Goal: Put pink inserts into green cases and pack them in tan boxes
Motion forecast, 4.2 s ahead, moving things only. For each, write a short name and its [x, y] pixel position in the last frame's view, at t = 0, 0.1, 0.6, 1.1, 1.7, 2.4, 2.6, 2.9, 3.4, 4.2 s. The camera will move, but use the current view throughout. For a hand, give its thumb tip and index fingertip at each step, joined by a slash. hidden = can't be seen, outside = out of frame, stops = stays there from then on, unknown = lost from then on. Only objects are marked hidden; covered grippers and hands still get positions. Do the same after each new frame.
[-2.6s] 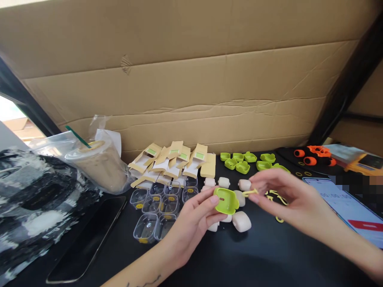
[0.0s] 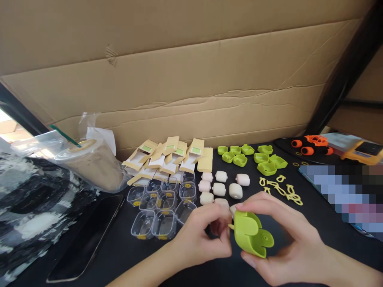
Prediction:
green case: [251, 234] [253, 232] [234, 209] [228, 204] [220, 204] [221, 221] [222, 225] [223, 226] [221, 211] [223, 221]
pink insert: [242, 179] [242, 179] [242, 179] [243, 177] [233, 208] [235, 227] [235, 232] [236, 233] [224, 218] [228, 238]
yellow loop strap: [231, 226] [232, 225] [229, 214] [227, 205] hidden hidden hidden hidden hidden hidden
left hand: [228, 234]/[228, 236] [225, 234]/[224, 235] [237, 218]/[237, 202] [223, 200]/[232, 208] [223, 203]/[229, 202] [222, 208]/[237, 215] [225, 208]/[234, 222] [227, 211]/[233, 225] [230, 212]/[229, 209] [240, 267]/[230, 220]
right hand: [248, 240]/[240, 210] [248, 238]/[240, 210] [238, 219]/[231, 191] [244, 181]/[240, 176] [238, 213]/[226, 200] [236, 232]/[222, 216] [236, 234]/[217, 221] [238, 232]/[220, 222] [237, 230]/[223, 200] [245, 237]/[238, 241]

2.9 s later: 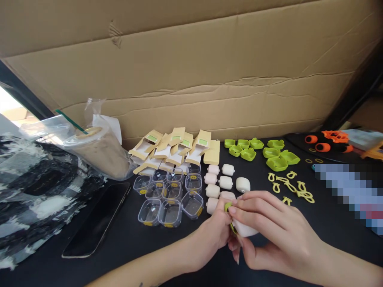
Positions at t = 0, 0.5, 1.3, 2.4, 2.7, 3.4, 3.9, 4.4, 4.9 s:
green case: [230, 218] [229, 203] [231, 213] [247, 207] [284, 180] [254, 241] [246, 245] [257, 221] [248, 161]
pink insert: [245, 226] [232, 211] [235, 230] [247, 202] [268, 176] [245, 256] hidden hidden hidden
yellow loop strap: hidden hidden hidden [223, 198] [233, 205] [257, 224] [248, 237] [258, 209] [249, 157]
clear plastic container: [192, 204] [192, 204] [192, 204] [192, 204] [195, 205] [249, 266] [238, 257] [253, 238] [247, 169]
left hand: [236, 204]/[240, 218] [241, 205]/[237, 202] [247, 259]/[238, 213] [265, 249]/[239, 197] [199, 215]/[193, 209] outside/[246, 240] [247, 274]/[221, 248] [249, 280]/[221, 244] [208, 134]/[204, 129]
right hand: [246, 225]/[228, 215] [245, 223]/[233, 193] [254, 230]/[247, 234] [248, 217]/[247, 187] [270, 185]/[267, 160] [264, 254]/[242, 222] [252, 271]/[231, 238] [264, 233]/[239, 209] [242, 167]/[238, 156]

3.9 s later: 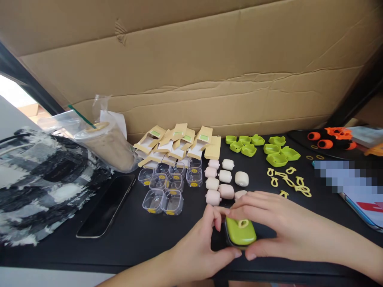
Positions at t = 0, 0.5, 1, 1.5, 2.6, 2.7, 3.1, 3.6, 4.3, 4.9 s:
green case: [241, 230] [251, 209] [247, 156] stops
yellow loop strap: [243, 223] [253, 198] [248, 152] [248, 152] [248, 152] [248, 152] [248, 152] [248, 152] [248, 152] [265, 153]
clear plastic container: [232, 239] [246, 222] [246, 164] hidden [243, 163] [243, 163] [243, 163] [243, 163] [245, 163] [227, 159]
tan cardboard box: [202, 140] [202, 140] [202, 137] [215, 128] [220, 180] [216, 177] [216, 176] [217, 177] [226, 190] [231, 189]
left hand: [240, 255]/[218, 232] [241, 259]/[217, 228] [209, 130]/[205, 124] [217, 125]/[210, 116] [211, 171]/[211, 165] [209, 170]/[209, 164] [213, 173]/[207, 166] [214, 171]/[208, 164] [232, 208]/[222, 171] [225, 197]/[220, 172]
right hand: [245, 252]/[227, 223] [258, 220]/[235, 198] [242, 162]/[238, 151] [239, 159]/[239, 133] [232, 218]/[216, 211] [231, 225]/[218, 222] [243, 199]/[225, 203] [242, 200]/[228, 205] [247, 160]/[246, 147] [242, 174]/[244, 140]

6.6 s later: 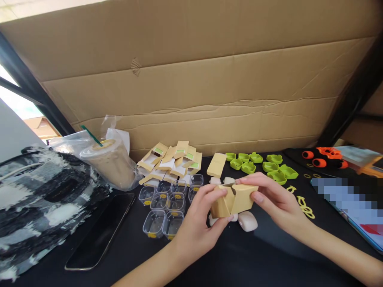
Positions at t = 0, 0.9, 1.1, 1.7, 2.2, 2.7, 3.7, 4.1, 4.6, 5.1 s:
tan cardboard box: [232, 200] [233, 204] [250, 182] [234, 145] [208, 157] stops
flat tan cardboard box: [217, 165] [217, 165] [217, 165] [200, 128] [173, 142] stops
green case: [236, 164] [236, 164] [236, 164] [236, 164] [236, 164] [236, 164] [236, 164] [236, 158] [234, 198] [233, 209]
yellow loop strap: hidden hidden hidden hidden hidden hidden [271, 191] [263, 191] [245, 191] hidden
left hand: [227, 217]/[229, 193] [235, 224]/[229, 191] [224, 181]/[219, 160] [196, 130]/[194, 124] [168, 142]/[163, 137] [207, 201]/[204, 197] [239, 177]/[233, 174] [240, 160]/[237, 154] [233, 210]/[229, 183] [240, 226]/[229, 196]
right hand: [251, 195]/[241, 184] [239, 221]/[225, 184] [250, 185]/[244, 164] [232, 142]/[231, 137] [205, 153]/[204, 148] [240, 190]/[237, 190] [266, 187]/[264, 182] [254, 170]/[257, 171] [251, 194]/[248, 192] [240, 209]/[238, 212]

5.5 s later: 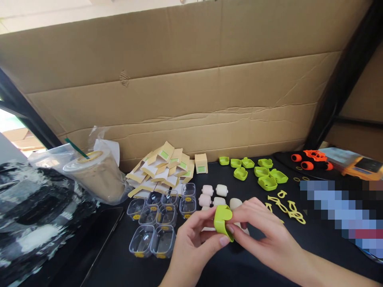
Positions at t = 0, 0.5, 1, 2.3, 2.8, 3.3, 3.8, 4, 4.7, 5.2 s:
green case: [223, 221] [230, 224] [232, 222] [225, 224] [213, 211] [226, 241] [220, 246] [221, 253] [220, 248] [222, 256]
yellow loop strap: hidden hidden [219, 220] hidden [211, 211] hidden hidden hidden hidden hidden
pink insert: [240, 232] [240, 232] [240, 232] [240, 232] [242, 232] [237, 240] [231, 249] [233, 257] stops
left hand: [230, 237]/[220, 211] [223, 241]/[225, 214] [220, 228]/[225, 216] [213, 211]/[217, 204] [214, 215]/[209, 195] [220, 218]/[239, 239] [220, 234]/[241, 251] [221, 241]/[244, 261] [218, 240]/[238, 252] [221, 234]/[246, 261]
right hand: [231, 224]/[230, 230] [231, 222]/[229, 235] [230, 218]/[227, 224] [240, 231]/[218, 214] [250, 237]/[242, 233] [237, 252]/[228, 230] [233, 255]/[218, 242] [230, 270]/[218, 248] [233, 255]/[218, 245] [232, 260]/[214, 245]

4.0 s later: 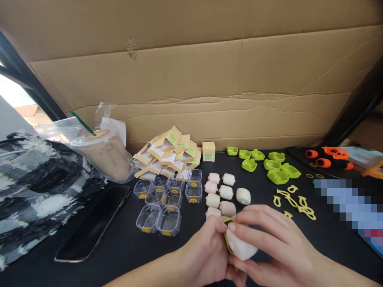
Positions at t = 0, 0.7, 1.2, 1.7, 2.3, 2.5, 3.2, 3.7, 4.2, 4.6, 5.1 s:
green case: [228, 236] [227, 232] [230, 239] [229, 239] [223, 214] [225, 216] [250, 224] [260, 198] [272, 252] [258, 257] [255, 261]
yellow loop strap: hidden hidden hidden hidden hidden hidden hidden [271, 198] [282, 241] [262, 249] [258, 255]
pink insert: [242, 242] [240, 238] [240, 240] [239, 238] [226, 228] [228, 230] [251, 219] [246, 197] hidden hidden hidden
clear plastic container: [193, 191] [193, 191] [193, 191] [193, 191] [193, 191] [193, 191] [193, 191] [196, 189] [249, 265] [241, 259] [240, 260]
left hand: [229, 225]/[251, 246] [225, 224]/[245, 237] [230, 219]/[255, 246] [229, 218]/[249, 239] [253, 246]/[230, 220] [254, 253]/[233, 223] [252, 285]/[236, 214] [190, 197]/[191, 202] outside/[245, 239] [247, 285]/[241, 236] outside/[236, 224]
right hand: [237, 253]/[228, 232] [242, 240]/[227, 229] [240, 244]/[222, 229] [243, 245]/[224, 235] [246, 230]/[240, 222] [246, 228]/[241, 222] [247, 237]/[250, 209] [252, 212]/[248, 183] [280, 268]/[256, 232] [263, 265]/[235, 243] [254, 275]/[232, 244]

